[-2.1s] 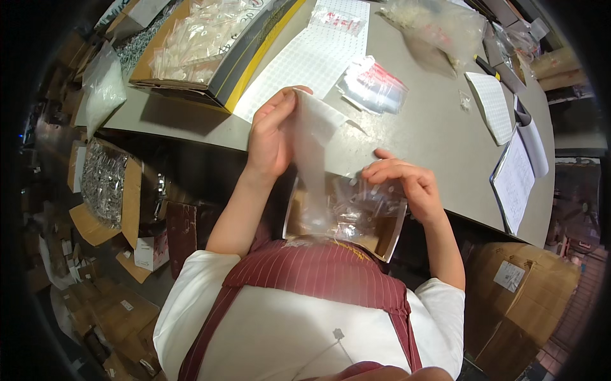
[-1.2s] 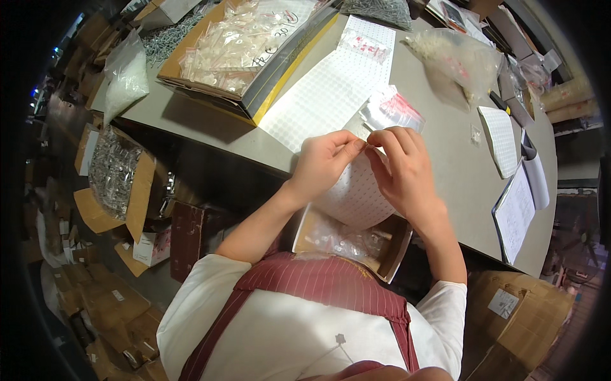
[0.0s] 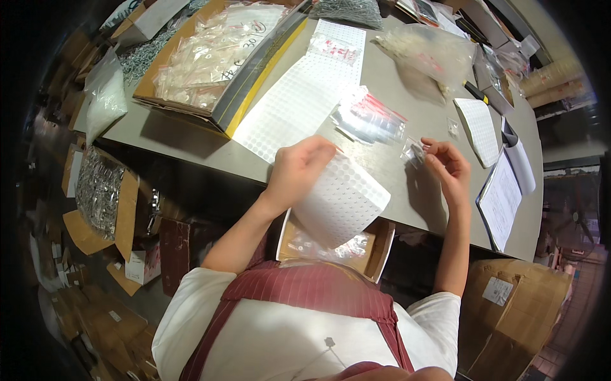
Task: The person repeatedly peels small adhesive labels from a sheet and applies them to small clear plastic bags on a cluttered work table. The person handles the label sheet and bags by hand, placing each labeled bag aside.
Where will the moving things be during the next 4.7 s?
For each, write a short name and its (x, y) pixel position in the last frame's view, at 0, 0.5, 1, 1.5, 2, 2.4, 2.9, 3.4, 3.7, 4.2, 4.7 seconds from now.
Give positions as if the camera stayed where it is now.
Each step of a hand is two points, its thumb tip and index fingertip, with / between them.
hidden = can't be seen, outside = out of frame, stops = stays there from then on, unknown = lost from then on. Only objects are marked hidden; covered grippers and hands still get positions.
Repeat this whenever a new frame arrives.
white sheet of small round labels: (340, 198) (342, 199) (342, 199) (344, 194) (316, 184) (318, 186) (336, 180) (350, 185) (348, 186) (349, 191) (344, 190)
small clear zip bag: (412, 152) (413, 152) (415, 153) (415, 153) (362, 209) (358, 221) hidden hidden hidden hidden hidden
small clear zip bag: hidden hidden hidden (435, 152) (382, 206) (381, 221) hidden hidden hidden hidden hidden
left hand: (330, 149)/(332, 154) (330, 153)/(332, 156) (329, 150)/(334, 155) (325, 144)/(332, 151) (292, 124)/(308, 132) (293, 125)/(309, 134) (314, 137)/(327, 141) (342, 170)/(346, 143) (345, 176)/(344, 149) (345, 169)/(340, 166) (345, 163)/(340, 162)
right hand: (426, 158)/(427, 155) (426, 158)/(434, 158) (415, 151)/(415, 145) (433, 147)/(437, 140) (390, 209)/(379, 182) (385, 227)/(374, 199) (371, 170)/(361, 156) (366, 173)/(369, 147) (364, 175)/(367, 155) (370, 175)/(369, 166) (368, 168)/(372, 151)

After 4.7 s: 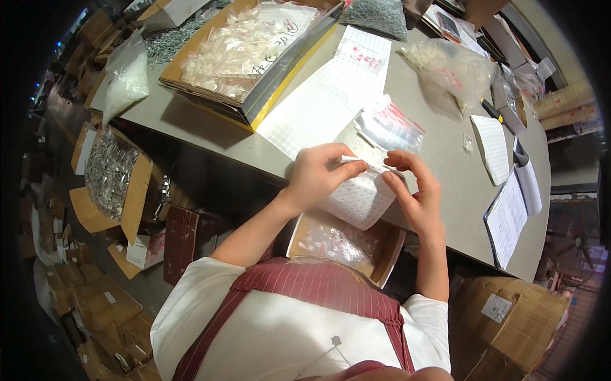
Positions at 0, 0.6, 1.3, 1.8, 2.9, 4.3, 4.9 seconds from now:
small clear zip bag: hidden hidden (423, 144) (429, 152) (448, 167) stops
left hand: (363, 168)/(359, 166) (361, 165)/(356, 161) (361, 160)/(357, 154) (358, 157)/(356, 150) (358, 160)/(350, 161) (359, 159)/(362, 150) (361, 165)/(359, 156)
right hand: (385, 174)/(390, 158) (386, 181)/(383, 171) (432, 146)/(440, 149) (432, 147)/(433, 139) (379, 168)/(374, 159) (429, 149)/(428, 140) (405, 168)/(413, 156)

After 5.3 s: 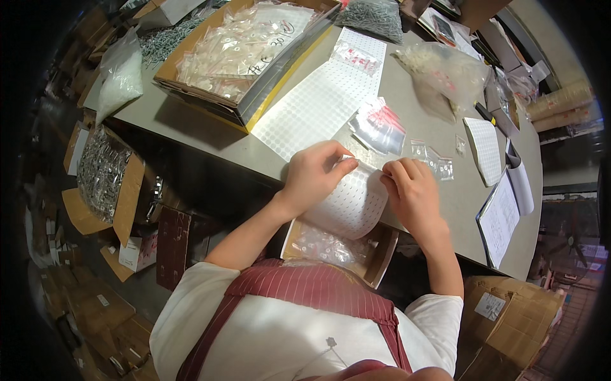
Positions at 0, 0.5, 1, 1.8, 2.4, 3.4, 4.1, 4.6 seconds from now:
small clear zip bag: hidden hidden hidden (396, 137) (425, 158) (439, 169) hidden hidden
right hand: (386, 179)/(389, 171) (388, 179)/(388, 173) (386, 178)/(386, 169) (406, 139)/(410, 128) (431, 162)/(439, 164) (403, 188)/(406, 183) (426, 148)/(430, 141) (388, 187)/(392, 176)

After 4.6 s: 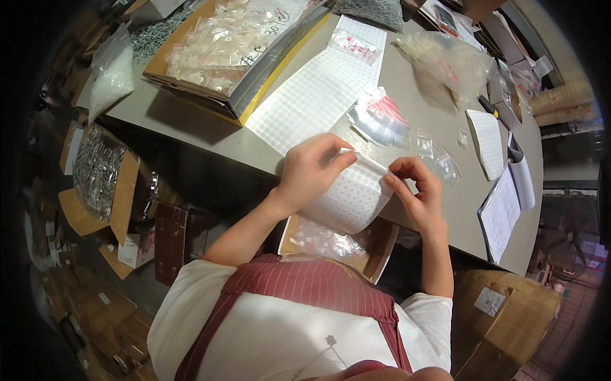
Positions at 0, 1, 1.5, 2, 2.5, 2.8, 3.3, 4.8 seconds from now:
small clear zip bag: hidden (415, 134) (442, 154) (442, 154) (442, 154) hidden hidden hidden
small clear zip bag: hidden hidden hidden hidden hidden (396, 131) (426, 141) (420, 141)
right hand: (389, 180)/(392, 169) (413, 139)/(418, 130) (371, 177)/(376, 165) (369, 166)/(370, 157) (389, 165)/(390, 153) (407, 135)/(409, 132) (426, 141)/(434, 137) (404, 139)/(406, 132)

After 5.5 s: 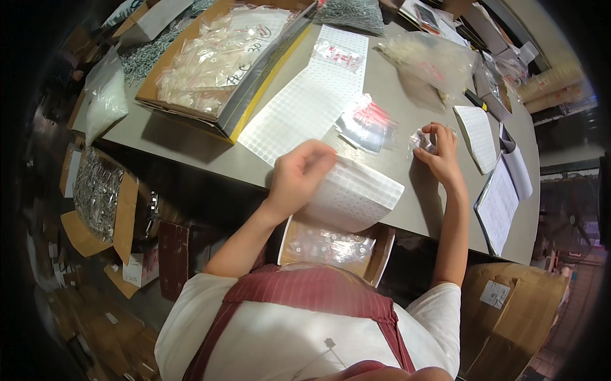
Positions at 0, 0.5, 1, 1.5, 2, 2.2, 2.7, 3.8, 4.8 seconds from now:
white sheet of small round labels: (350, 193) (311, 185) (286, 205) (272, 204) (277, 205) (322, 189) (348, 184) (345, 190) (341, 200)
small clear zip bag: (420, 144) (425, 156) (395, 157) (358, 211) hidden hidden hidden hidden hidden
left hand: (331, 159)/(332, 158) (272, 130)/(285, 132) (258, 131)/(276, 127) (257, 133)/(277, 125) (267, 132)/(286, 129) (292, 131)/(301, 129) (316, 166)/(326, 128) (351, 160)/(356, 138) (345, 161)/(346, 157)
right hand: (419, 151)/(425, 131) (441, 174)/(442, 159) (396, 171)/(401, 147) (392, 230)/(376, 217) (379, 218)/(354, 201) (403, 184)/(372, 167) (379, 159)/(378, 136) (367, 155)/(364, 145) (369, 168)/(373, 163)

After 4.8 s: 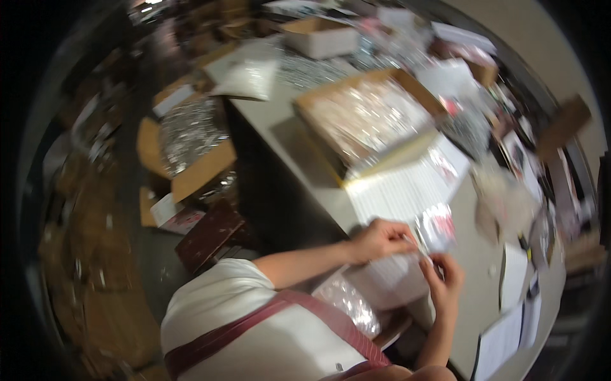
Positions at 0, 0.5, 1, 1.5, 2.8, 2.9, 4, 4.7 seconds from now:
small clear zip bag: hidden hidden hidden hidden hidden hidden (444, 240) (450, 267)
right hand: (422, 263)/(426, 262) (423, 274)/(426, 272) (425, 268)/(428, 261) (453, 259)/(453, 254) (432, 271)/(437, 265) (429, 272)/(434, 266) (451, 248)/(456, 247) (452, 274)/(455, 264)

